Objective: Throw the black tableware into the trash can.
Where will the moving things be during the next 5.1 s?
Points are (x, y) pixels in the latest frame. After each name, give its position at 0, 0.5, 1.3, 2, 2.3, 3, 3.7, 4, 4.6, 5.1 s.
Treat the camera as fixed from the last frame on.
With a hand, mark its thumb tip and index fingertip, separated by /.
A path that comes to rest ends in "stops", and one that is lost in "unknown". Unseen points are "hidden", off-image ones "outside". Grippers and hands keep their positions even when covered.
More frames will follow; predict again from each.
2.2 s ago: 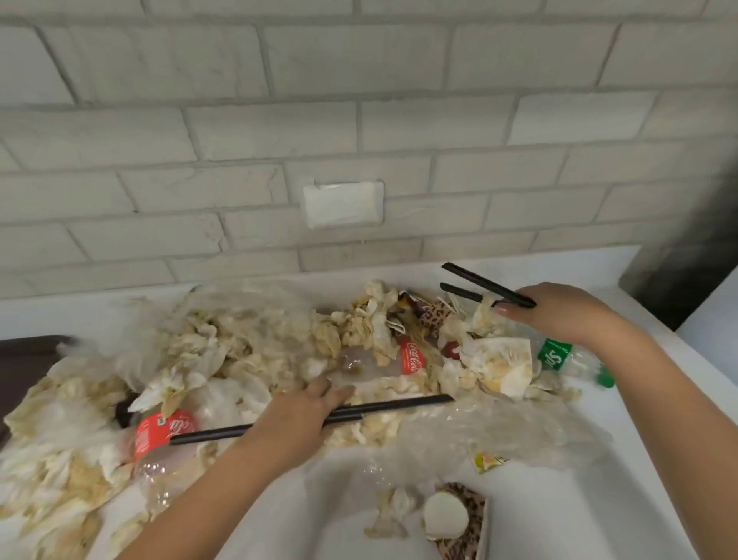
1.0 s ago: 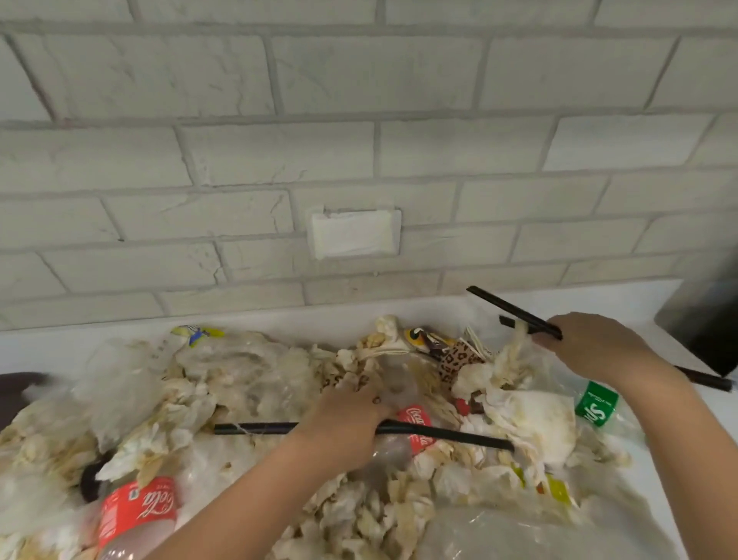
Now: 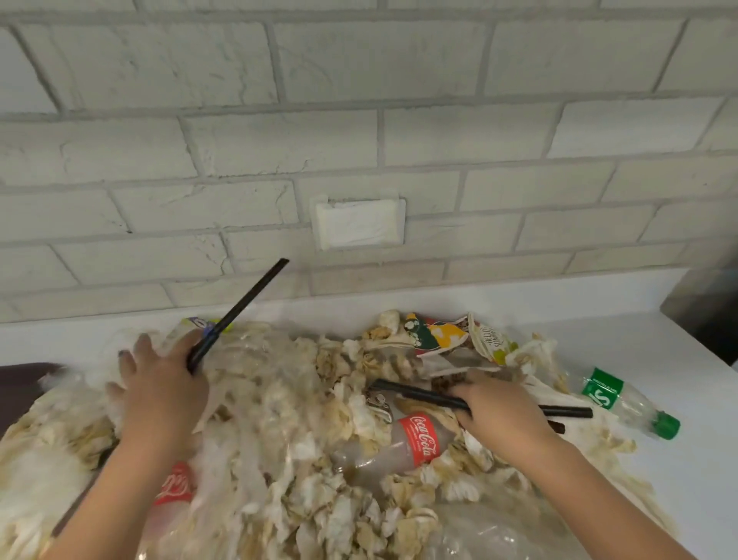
black straws: (190, 364) (378, 401) (240, 381) (169, 485) (85, 475) (83, 533) (32, 541) outside outside outside
black straws: (479, 405) (471, 342) (367, 268) (279, 356) (285, 324) (347, 345) (427, 375) (432, 440) outside outside
black plastic spoon: (113, 460) (113, 460) (113, 460) (113, 460) (113, 460) (113, 460) (113, 460) (113, 460) (113, 460) (75, 470)
Coca-Cola bottle with red cap: (171, 487) (171, 487) (171, 487) (171, 487) (171, 487) (171, 487) (171, 487) (171, 487) (171, 487) (142, 532)
heap of crumpled napkins and plastic film: (294, 439) (282, 435) (274, 440) (228, 451) (241, 458) (253, 486) (254, 472) stops
yellow and blue wrapper: (205, 324) (385, 356) (468, 449) stops
left hand: (190, 364)/(193, 340) (369, 421)/(376, 400) (235, 380)/(245, 372) (207, 484)/(215, 470) (115, 454)/(108, 434) (156, 494)/(96, 549) (101, 501)/(80, 544) (43, 513)/(61, 526) (43, 533)/outside (1, 487)/outside
right hand: (447, 400)/(441, 381) (457, 362)/(454, 357) (337, 276)/(347, 274) (258, 384)/(264, 382) (259, 354)/(282, 346) (324, 373)/(324, 351) (372, 359)/(384, 368) (389, 429)/(374, 434) outside outside

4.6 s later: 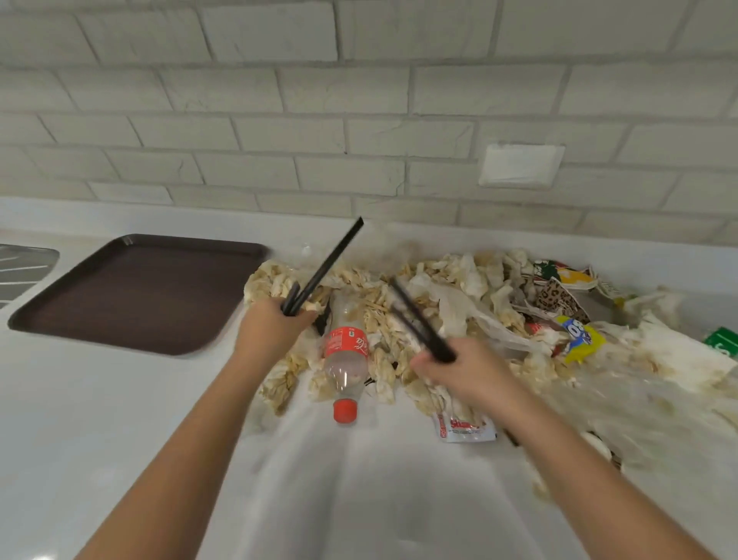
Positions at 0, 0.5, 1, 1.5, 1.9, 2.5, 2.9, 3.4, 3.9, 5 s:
black straws: (291, 307) (285, 281) (257, 244) (265, 262) (264, 284) (463, 295) (446, 355) (461, 338) (460, 347) (450, 284)
black straws: (447, 356) (377, 393) (375, 382) (467, 367) (603, 324) outside outside (591, 275) (592, 263) (567, 301)
black plastic spoon: (321, 320) (311, 298) (292, 255) (312, 274) (283, 301) (467, 298) (448, 372) (439, 362) (439, 374) (440, 302)
black plastic fork: hidden hidden hidden hidden (511, 337) (711, 406) outside hidden hidden hidden
heap of crumpled napkins and plastic film: (409, 323) (409, 323) (409, 323) (422, 310) (429, 316) (454, 327) (448, 327) (480, 309) (467, 313) (454, 322)
crushed green and yellow paper cup: (567, 275) (567, 275) (567, 275) (567, 275) (567, 275) (567, 275) (567, 275) (566, 264) (539, 256) hidden
left hand: (317, 311)/(301, 325) (290, 286)/(288, 295) (289, 230)/(286, 244) (298, 255)/(291, 274) (292, 265)/(287, 269) (500, 293)/(477, 285) (482, 362)/(492, 332) (515, 357)/(483, 323) (503, 364)/(490, 336) (466, 292)/(460, 282)
right hand: (411, 362)/(413, 367) (377, 387)/(349, 372) (392, 371)/(374, 358) (453, 370)/(433, 345) (558, 306)/(566, 289) outside/(736, 304) (698, 298)/(709, 300) (576, 278)/(581, 281) (566, 272)/(573, 275) (535, 306)/(531, 296)

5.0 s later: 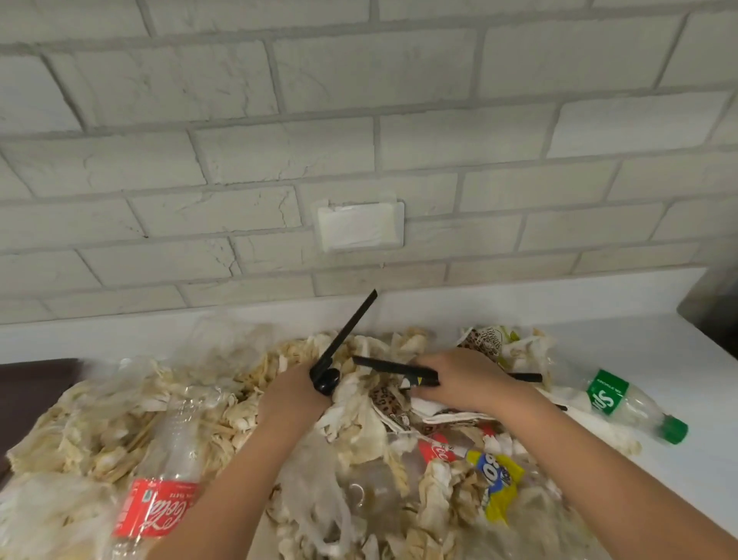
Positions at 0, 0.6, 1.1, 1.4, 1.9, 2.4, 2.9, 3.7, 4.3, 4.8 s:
black straws: (314, 375) (369, 468) (297, 387) (304, 441) (254, 470) outside outside outside (61, 424) outside
black straws: (444, 375) (484, 409) (531, 414) (487, 430) (534, 422) outside (553, 493) (189, 345) (245, 341) (344, 328)
black plastic spoon: (326, 380) (366, 479) (314, 390) (325, 441) (277, 468) outside outside outside (76, 425) outside
heap of crumpled napkins and plastic film: (317, 433) (298, 439) (302, 494) (316, 498) (294, 506) (295, 493) (277, 505) (218, 469) (218, 431) (208, 433)
yellow and blue wrapper: (496, 479) (496, 479) (496, 479) (496, 479) (496, 479) (492, 539) (508, 489) hidden hidden hidden
left hand: (332, 383)/(328, 367) (369, 471)/(373, 441) (336, 405)/(318, 355) (360, 456)/(324, 401) (302, 470)/(271, 439) outside outside outside (85, 427)/(77, 428) (2, 391)/outside
right hand: (409, 390)/(406, 373) (463, 426)/(414, 394) (484, 429)/(486, 410) (445, 462)/(448, 439) (472, 448)/(484, 417) outside/(506, 511) (511, 533)/(516, 468) (136, 386)/(158, 338) (212, 356)/(224, 348) (291, 304)/(322, 312)

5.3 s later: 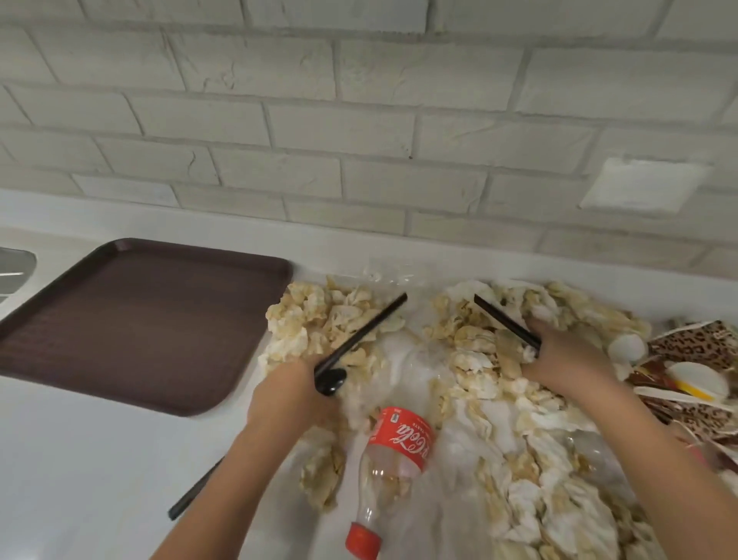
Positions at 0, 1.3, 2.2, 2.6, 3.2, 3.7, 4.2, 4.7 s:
black straws: (306, 379) (308, 400) (202, 390) (251, 356) (315, 338) (387, 359) (652, 405) (611, 358)
black straws: (542, 344) (561, 300) (468, 322) (531, 330) outside (735, 362) outside outside
black plastic spoon: (330, 380) (344, 396) (212, 364) (271, 357) (335, 339) (409, 363) (677, 420) (630, 372)
heap of crumpled napkins and plastic film: (484, 398) (513, 408) (444, 391) (477, 399) (535, 405) (566, 433) (636, 469) (575, 452)
left hand: (342, 382)/(333, 368) (362, 411)/(342, 365) (269, 377)/(239, 393) (314, 379)/(302, 345) (363, 348)/(338, 332) (443, 383)/(417, 366) (730, 453)/(676, 394) (648, 399)/(622, 357)
right hand: (508, 373)/(523, 321) (507, 329)/(535, 265) (434, 331)/(435, 316) (493, 343)/(500, 311) (663, 299)/(678, 305) (646, 361)/(663, 326) outside outside

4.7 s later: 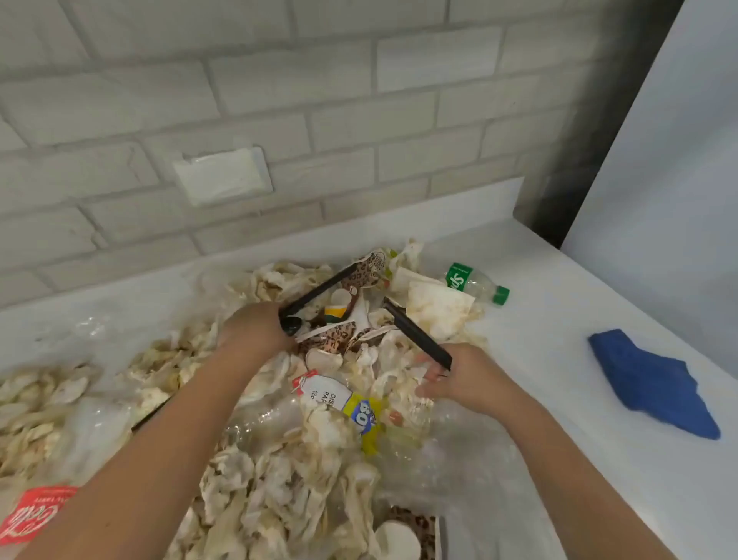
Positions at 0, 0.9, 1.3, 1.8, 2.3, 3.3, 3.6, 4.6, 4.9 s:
black straws: (271, 321) (225, 354) (143, 330) (2, 356) outside (139, 430) (224, 525) (54, 494) (2, 539)
black straws: (450, 363) (445, 357) (479, 313) (290, 296) (200, 369) (398, 332) (441, 501) (434, 336) (447, 337)
black plastic spoon: (291, 324) (241, 359) (164, 314) (25, 321) (22, 339) (166, 419) (262, 501) (92, 448) (33, 487)
heap of crumpled napkins and plastic film: (236, 421) (235, 418) (223, 410) (183, 411) (161, 421) (202, 461) (201, 424) (206, 422) (228, 400)
left hand: (304, 340)/(288, 314) (250, 365)/(233, 331) (187, 322)/(167, 316) (83, 328)/(61, 331) (61, 326)/(37, 325) (207, 404)/(189, 418) (286, 518)/(265, 485) (142, 430)/(119, 467) (91, 450)/(87, 497)
right hand: (414, 393)/(417, 366) (407, 363)/(410, 353) (448, 316)/(458, 308) (265, 334)/(255, 278) (188, 387)/(169, 367) (351, 370)/(367, 354) outside/(371, 479) (408, 384)/(403, 347) (421, 358)/(404, 353)

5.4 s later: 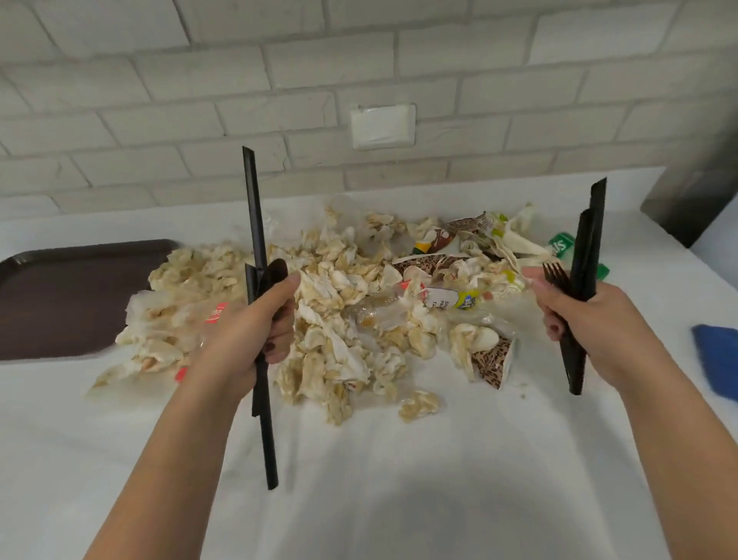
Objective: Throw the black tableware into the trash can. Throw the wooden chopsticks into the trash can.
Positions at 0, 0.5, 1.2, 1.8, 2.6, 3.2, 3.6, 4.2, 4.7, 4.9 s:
black straws: (259, 312) (708, 422) outside outside outside hidden hidden hidden hidden hidden
black straws: (582, 289) outside outside outside outside hidden hidden hidden hidden hidden
black plastic spoon: (273, 279) (715, 451) outside outside outside hidden hidden hidden hidden hidden
black plastic fork: (562, 294) outside outside outside outside hidden hidden hidden hidden hidden
left hand: (301, 273)/(279, 310) outside outside outside outside outside outside (374, 431)/(382, 437) (210, 360)/(217, 362) (145, 301)/(119, 291)
right hand: (530, 277)/(522, 289) outside outside outside outside outside outside (448, 419)/(443, 409) (350, 364)/(339, 358) (300, 334)/(286, 327)

